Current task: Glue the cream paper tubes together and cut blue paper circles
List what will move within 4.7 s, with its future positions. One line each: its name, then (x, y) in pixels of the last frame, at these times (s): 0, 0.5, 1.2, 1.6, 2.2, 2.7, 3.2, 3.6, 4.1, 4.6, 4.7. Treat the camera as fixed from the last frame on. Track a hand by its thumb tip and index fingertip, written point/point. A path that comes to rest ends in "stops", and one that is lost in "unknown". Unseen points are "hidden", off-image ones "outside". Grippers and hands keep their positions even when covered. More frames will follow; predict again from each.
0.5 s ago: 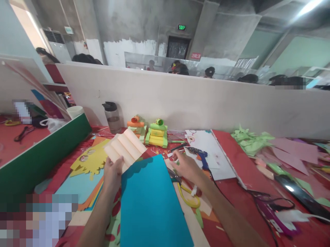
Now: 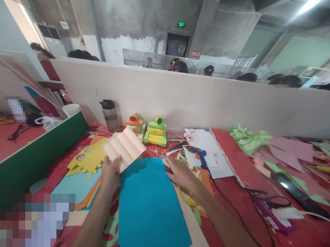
joined cream paper tubes: (124, 148) (125, 149) (125, 149) (129, 150) (129, 151) (131, 151) (131, 152) (135, 153) (146, 156) (148, 160) (148, 160)
yellow-handled scissors: (185, 192) (194, 182) stops
teal-handled pliers: hidden (174, 179) (180, 176) (183, 174) (198, 150) (193, 137) stops
left hand: (122, 155)/(117, 152) (123, 155)/(118, 153) (123, 156)/(118, 153) (126, 156)/(121, 152) (127, 156)/(121, 152) (128, 156)/(123, 152) (129, 157)/(123, 150) (132, 158)/(127, 152) (145, 152)/(138, 141) (164, 152)/(172, 145) (164, 150)/(169, 144)
right hand: (167, 172)/(163, 157) (185, 164)/(179, 153) (174, 181)/(171, 181) (194, 175)/(189, 177) (208, 148)/(205, 148) (201, 132)/(198, 132) (197, 132)/(194, 132) (188, 139)/(185, 140) (171, 153)/(167, 152) unknown

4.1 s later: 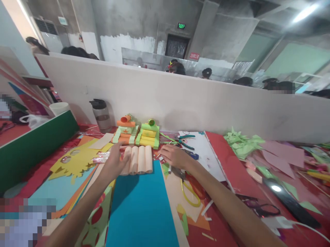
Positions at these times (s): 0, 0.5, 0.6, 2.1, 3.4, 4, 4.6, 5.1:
joined cream paper tubes: (136, 160) (137, 165) (137, 165) (135, 156) hidden (130, 149) (129, 148) (128, 146)
short white paper strip: hidden hidden hidden hidden hidden (162, 158) (152, 162) (162, 155)
left hand: (133, 156)/(127, 144) (153, 156)/(161, 150) (153, 154)/(158, 148) (135, 148)/(145, 141) unknown

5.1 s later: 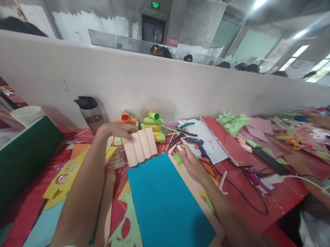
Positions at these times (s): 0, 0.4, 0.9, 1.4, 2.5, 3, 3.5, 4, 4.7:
joined cream paper tubes: (140, 147) (136, 137) (136, 135) (138, 137) (140, 145) stops
blue paper sheet: (167, 204) (167, 204) (167, 204) (167, 204) (167, 204) (167, 204) (167, 206) (168, 206) (171, 209)
short white paper strip: (180, 148) (188, 144) (165, 149) (162, 154) (162, 154) (162, 154) hidden hidden hidden
cream paper sheet: (206, 206) (206, 206) (206, 206) (206, 206) (206, 206) (206, 206) (206, 206) (205, 209) (207, 213)
left hand: (137, 141)/(136, 137) (130, 133)/(132, 129) (129, 132)/(130, 126) (131, 133)/(133, 127) (134, 139)/(134, 134) (133, 140)/(134, 135) (133, 141)/(133, 137) (132, 140)/(132, 136) (131, 139)/(131, 135)
right hand: (181, 152)/(177, 149) (190, 146)/(186, 137) (170, 147)/(166, 143) (168, 134)/(167, 135) (169, 123)/(167, 123) (167, 127)/(167, 129) (154, 172)/(155, 170) (154, 170)/(154, 169) (146, 174)/(144, 174)

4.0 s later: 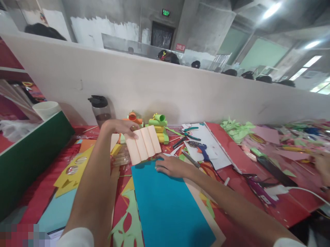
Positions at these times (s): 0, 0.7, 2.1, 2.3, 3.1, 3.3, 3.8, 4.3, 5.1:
joined cream paper tubes: (143, 145) (143, 144) (144, 141) (148, 138) (149, 137) (150, 139) (154, 143) (154, 143) (149, 138)
blue paper sheet: (169, 205) (172, 208) (181, 208) (180, 200) (178, 200) (178, 199) (173, 199) stops
light green pen: hidden hidden hidden hidden hidden hidden (160, 165) (162, 160) (161, 156)
cream paper sheet: (206, 211) (208, 214) (212, 219) (213, 219) (212, 214) (212, 213) hidden hidden hidden
left hand: (138, 139)/(138, 135) (137, 138)/(137, 134) (138, 133)/(140, 131) (140, 128)/(146, 127) (143, 130)/(145, 128) (144, 131)/(146, 128) (150, 135)/(152, 130) (151, 135)/(153, 130) (144, 130)/(147, 126)
right hand: (157, 170)/(157, 169) (149, 173)/(147, 173) (157, 174)/(158, 175) (157, 164)/(155, 165) unknown

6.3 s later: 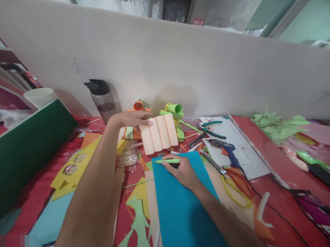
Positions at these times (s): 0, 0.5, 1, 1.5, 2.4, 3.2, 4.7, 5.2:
light green pen: (167, 161) (170, 159) (168, 160) (174, 159) stops
right hand: (163, 162)/(162, 161) (165, 159)/(164, 159) (165, 160)/(164, 159) (169, 158)/(170, 161) stops

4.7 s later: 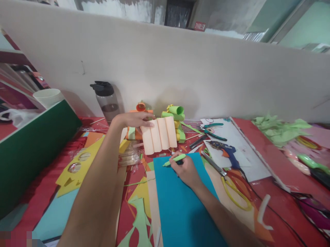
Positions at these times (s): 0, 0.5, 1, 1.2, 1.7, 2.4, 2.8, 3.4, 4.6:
joined cream paper tubes: (159, 135) (159, 135) (158, 136) (158, 138) (159, 137) (176, 118) (174, 205) (167, 226) (167, 226)
light green pen: (174, 161) (175, 160) (170, 162) (168, 162) (173, 160) (174, 157) (185, 156) (198, 157) (191, 164)
left hand: (155, 126)/(157, 120) (155, 126)/(157, 120) (154, 127)/(156, 122) (154, 128)/(157, 124) (156, 127)/(157, 124) (158, 107)/(157, 100) (155, 178)/(154, 160) (158, 172)/(160, 168) (184, 167)/(170, 165)
right hand: (169, 159)/(171, 163) (170, 159)/(172, 163) (166, 162)/(166, 164) (164, 163)/(163, 162) (169, 159)/(169, 162) (170, 156)/(170, 159) (177, 156)/(177, 160) (202, 154)/(196, 154) (196, 162)/(190, 160)

